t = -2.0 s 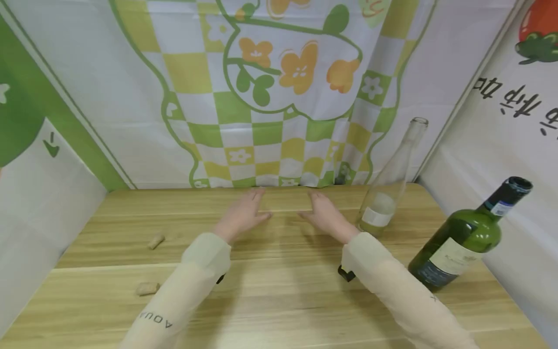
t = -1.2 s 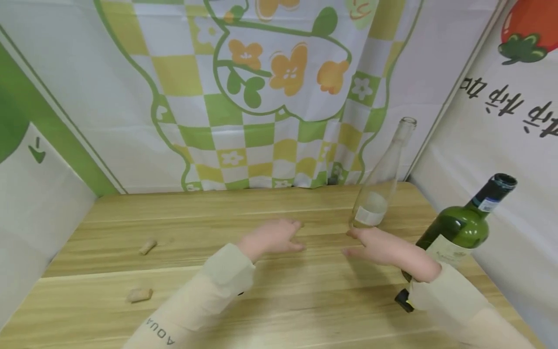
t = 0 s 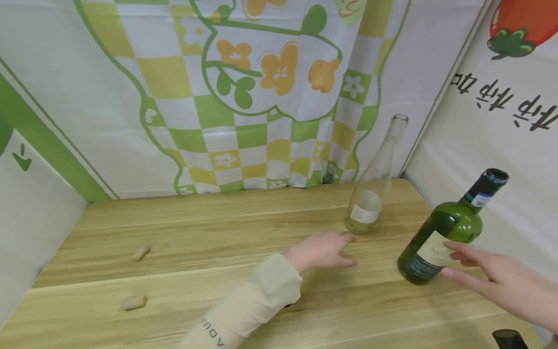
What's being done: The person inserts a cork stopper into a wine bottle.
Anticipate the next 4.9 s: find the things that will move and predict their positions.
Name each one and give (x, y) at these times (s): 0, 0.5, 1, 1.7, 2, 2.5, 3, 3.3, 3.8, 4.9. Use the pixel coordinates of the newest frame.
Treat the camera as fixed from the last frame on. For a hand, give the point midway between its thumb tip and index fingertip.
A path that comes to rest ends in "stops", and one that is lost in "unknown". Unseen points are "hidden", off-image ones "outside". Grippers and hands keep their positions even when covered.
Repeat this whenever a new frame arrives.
green wine bottle: (444, 236) (444, 236) (444, 236) (444, 236) (444, 236) (437, 238) (420, 240) (399, 236) (361, 232) (271, 247)
left hand: (346, 249) (372, 244) (390, 237) (402, 242) (413, 246) (421, 252) (404, 254) (383, 250) (350, 245) (272, 250)
right hand: (432, 252) (473, 234) (469, 217) (453, 204) (454, 203) (444, 205) (424, 208) (405, 204) (362, 194) (263, 212)

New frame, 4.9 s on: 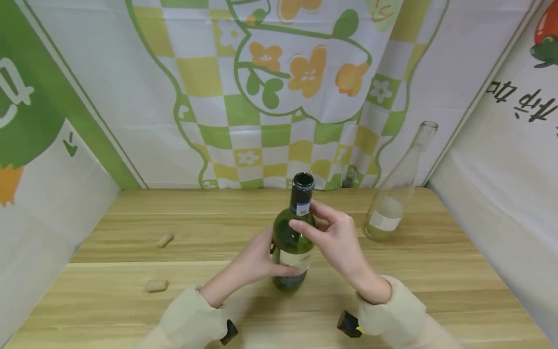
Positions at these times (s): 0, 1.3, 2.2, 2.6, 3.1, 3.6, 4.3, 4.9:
cork stopper: (156, 285) (156, 285) hidden hidden (158, 284) (184, 263) (224, 222) (267, 185)
left hand: (291, 248) (272, 258) (186, 266) (164, 274) (160, 280) (182, 263) (216, 223) (255, 183)
right hand: (286, 210) (274, 215) stops

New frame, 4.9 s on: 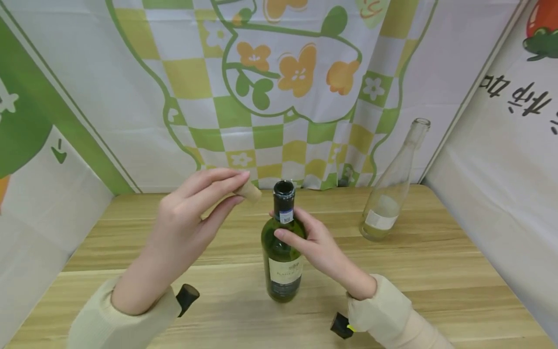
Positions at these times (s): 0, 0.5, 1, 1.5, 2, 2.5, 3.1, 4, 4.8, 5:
cork stopper: (248, 190) (271, 177) (285, 179) (284, 179) (285, 181) (286, 183) (285, 184) (286, 184) (284, 180) (285, 179)
left hand: (240, 187) (261, 175) (278, 172) (279, 174) (279, 179) (284, 180) (283, 181) (282, 181) (265, 235) (267, 249)

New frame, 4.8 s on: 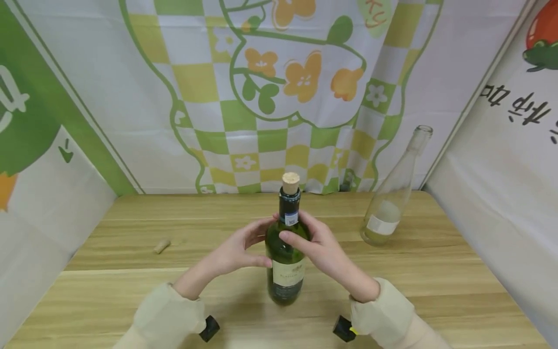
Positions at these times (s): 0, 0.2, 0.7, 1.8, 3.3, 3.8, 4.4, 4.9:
green wine bottle: (287, 257) (287, 257) (286, 256) (179, 265) (95, 272) stops
cork stopper: (290, 182) (291, 182) (290, 182) (159, 182) (25, 198) stops
left hand: (269, 237) (270, 251) (274, 258) (172, 276) unknown
right hand: (272, 221) (271, 221) (271, 221) (157, 235) (56, 238) (93, 243) (161, 258) (239, 250)

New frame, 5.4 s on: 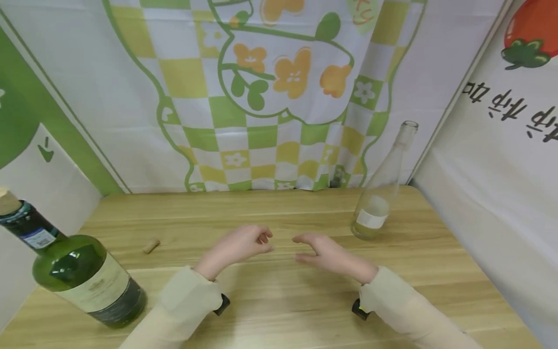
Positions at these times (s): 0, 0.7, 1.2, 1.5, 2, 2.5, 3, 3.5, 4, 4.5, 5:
clear glass bottle: (381, 188) (381, 188) (381, 188) (381, 188) (383, 189) (377, 190) (357, 206) (334, 229) (307, 259) (297, 278) (295, 280)
left hand: (266, 241) (319, 216) (348, 205) (353, 201) (361, 203) (357, 210) (341, 224) (319, 247) (297, 280) (288, 297) (263, 279)
right hand: (287, 245) (355, 207) (385, 173) (384, 168) (378, 166) (368, 174) (350, 189) (327, 211) (300, 245) (288, 262) (286, 264)

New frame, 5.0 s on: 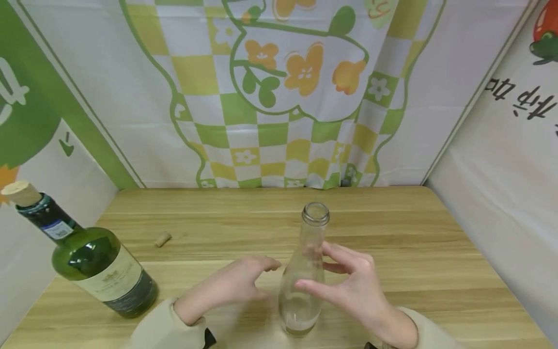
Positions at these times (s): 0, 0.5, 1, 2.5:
left hand: (271, 277) (223, 224) (187, 223) (182, 224)

